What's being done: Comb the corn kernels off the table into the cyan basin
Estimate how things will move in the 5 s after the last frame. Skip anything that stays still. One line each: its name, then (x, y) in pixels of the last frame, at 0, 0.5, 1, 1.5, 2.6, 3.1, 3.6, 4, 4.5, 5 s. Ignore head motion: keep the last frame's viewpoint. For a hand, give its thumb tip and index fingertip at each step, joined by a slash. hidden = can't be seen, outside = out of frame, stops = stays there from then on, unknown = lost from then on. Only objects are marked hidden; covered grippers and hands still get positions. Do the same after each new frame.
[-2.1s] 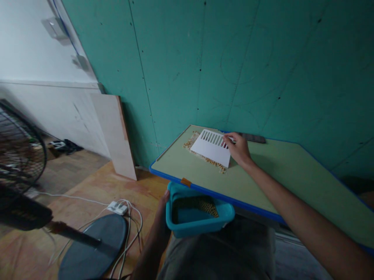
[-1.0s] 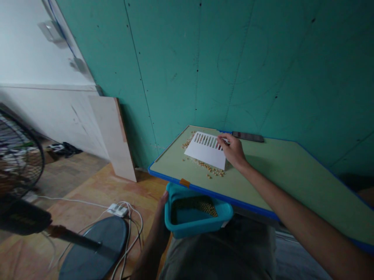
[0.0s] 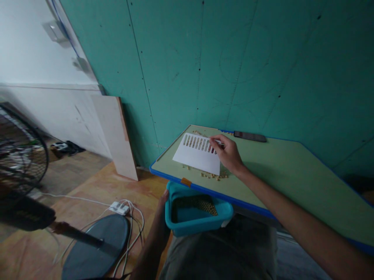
white slotted plastic comb: (198, 153) (199, 154) (196, 156) (197, 156) (195, 157) (194, 156) (193, 159) (192, 160) (191, 162) (189, 165)
yellow corn kernels: (209, 175) (209, 175) (208, 178) (209, 178) (205, 180) (205, 180) (206, 181) (206, 182) (204, 183) (208, 189)
right hand: (210, 140)/(209, 140) (210, 141)/(210, 142) (207, 143)/(206, 143) (207, 142)/(206, 144) (206, 144)/(205, 144) (205, 143)/(204, 144) (204, 145)/(203, 146) (203, 146)/(202, 146) (201, 149)/(200, 148) (199, 150)/(198, 150)

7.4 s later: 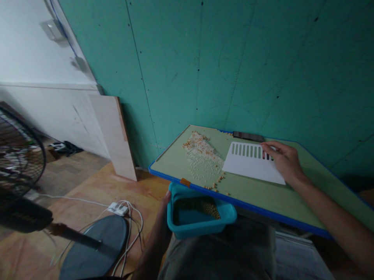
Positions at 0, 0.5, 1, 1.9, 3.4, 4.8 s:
white slotted plastic comb: (252, 162) (251, 163) (247, 165) (241, 168) (228, 175) (230, 175)
cyan plastic basin: (199, 213) (199, 214) (200, 213) (200, 213) (211, 217) (210, 216)
left hand: (171, 190)/(182, 191) (172, 190)/(180, 193) (172, 191)/(182, 190) (173, 191)/(182, 191) (179, 193)/(190, 188) (178, 193)/(188, 188)
right hand: (262, 145)/(260, 146) (260, 146)/(258, 146) (256, 146)/(255, 148) (249, 150)/(248, 152) (238, 159)/(237, 160) (240, 165)/(241, 171)

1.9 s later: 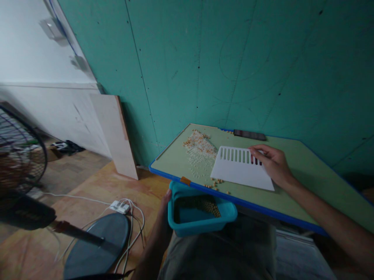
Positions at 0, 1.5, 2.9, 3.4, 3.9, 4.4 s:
white slotted plastic comb: (241, 167) (228, 174) (230, 175) (230, 177) stops
cyan plastic basin: (200, 212) (211, 216) stops
yellow corn kernels: (216, 184) (214, 188) (215, 189) (214, 190) (214, 190) (215, 199)
left hand: (172, 190)/(182, 190) (179, 192)/(190, 187) stops
right hand: (249, 149)/(248, 151) (238, 158)/(237, 159) (240, 164)/(241, 170) (241, 168)/(243, 176) (237, 177)/(243, 183) (237, 177)/(245, 184)

